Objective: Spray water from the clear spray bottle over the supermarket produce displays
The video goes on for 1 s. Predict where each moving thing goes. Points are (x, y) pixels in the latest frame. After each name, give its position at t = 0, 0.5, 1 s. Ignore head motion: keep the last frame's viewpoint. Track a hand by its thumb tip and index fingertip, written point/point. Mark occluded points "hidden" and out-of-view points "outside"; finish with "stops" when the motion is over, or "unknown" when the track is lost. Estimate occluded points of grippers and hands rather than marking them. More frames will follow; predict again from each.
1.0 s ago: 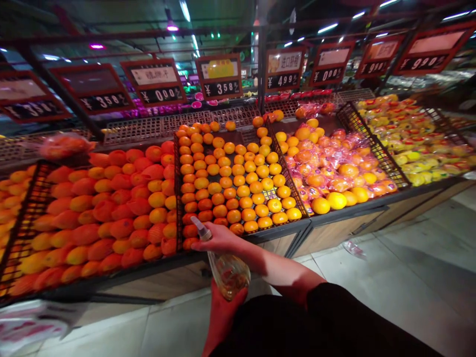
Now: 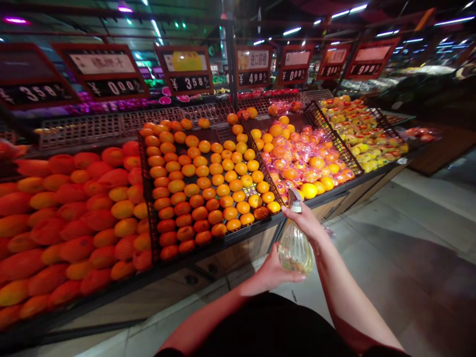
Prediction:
clear spray bottle: (295, 243) (227, 251) (198, 289)
left hand: (308, 280)/(290, 246) (243, 279)/(230, 253) (215, 305)/(199, 291)
right hand: (281, 207)/(283, 199) (198, 228)/(202, 219) (152, 279)/(167, 269)

